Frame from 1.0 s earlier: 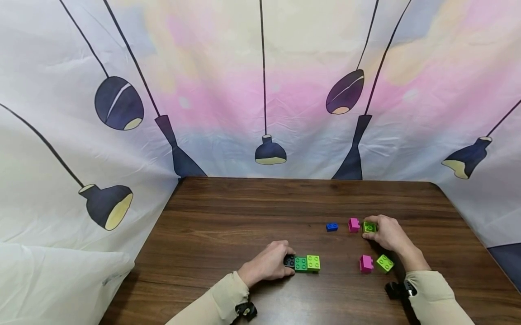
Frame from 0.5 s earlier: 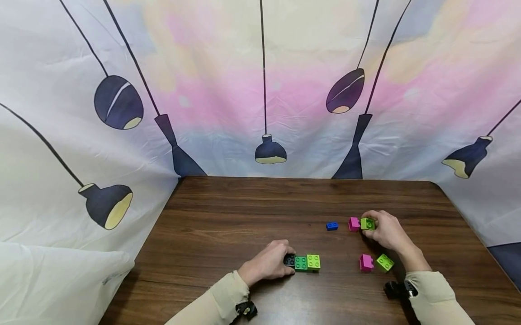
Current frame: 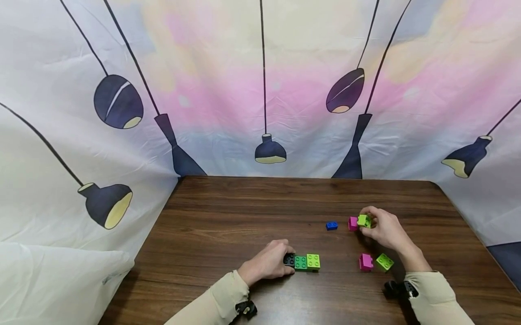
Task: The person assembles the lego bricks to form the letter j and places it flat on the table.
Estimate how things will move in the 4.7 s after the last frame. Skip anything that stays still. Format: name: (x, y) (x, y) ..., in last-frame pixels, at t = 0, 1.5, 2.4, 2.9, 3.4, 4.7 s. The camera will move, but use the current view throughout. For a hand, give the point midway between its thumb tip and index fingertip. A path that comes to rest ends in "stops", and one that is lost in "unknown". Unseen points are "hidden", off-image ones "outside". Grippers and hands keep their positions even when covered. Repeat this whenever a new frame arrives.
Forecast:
lime green lego brick: (364, 221) (343, 228) (327, 236) (320, 239) (318, 243) (315, 256)
right hand: (356, 224) (337, 230) (317, 239) (310, 241) (308, 246) (306, 258)

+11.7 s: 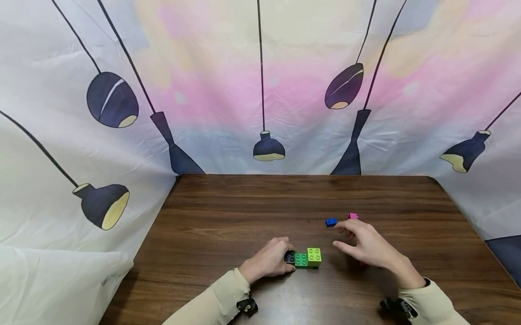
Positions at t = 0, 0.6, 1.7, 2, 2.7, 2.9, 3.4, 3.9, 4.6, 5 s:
lime green lego brick: (385, 258) (385, 258) (385, 258) (385, 258) (385, 258) (385, 258) (385, 259) (386, 256) (368, 244) (355, 238)
right hand: (328, 238) (346, 237) (365, 241) (368, 243) (376, 252) (375, 255) (373, 260) (376, 256) (358, 244) (344, 239)

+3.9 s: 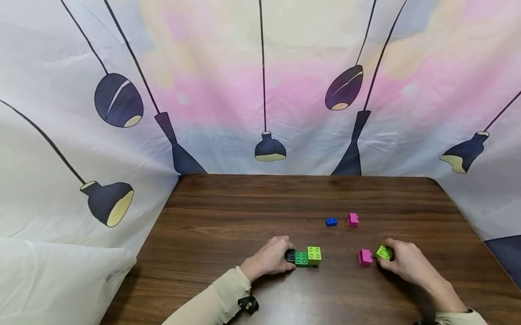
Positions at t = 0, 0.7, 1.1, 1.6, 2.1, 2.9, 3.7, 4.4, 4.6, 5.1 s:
lime green lego brick: (384, 254) (367, 242) (353, 236) (341, 235) (327, 241) (319, 246) (316, 248) stops
right hand: (375, 255) (357, 242) (343, 238) (331, 237) (317, 244) (309, 250) (306, 253) stops

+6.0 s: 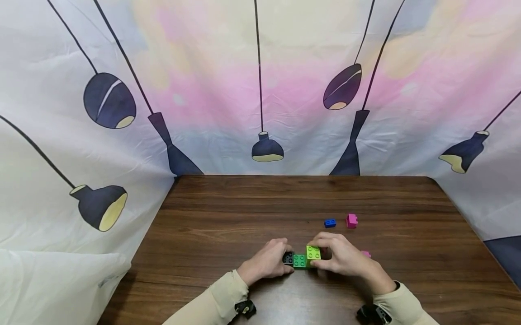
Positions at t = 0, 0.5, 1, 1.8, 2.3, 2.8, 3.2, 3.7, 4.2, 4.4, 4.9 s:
right hand: (303, 257) (303, 258) (303, 258) (303, 258) (302, 257) (307, 251) (317, 240) (326, 230) (334, 223) (337, 221) (343, 219)

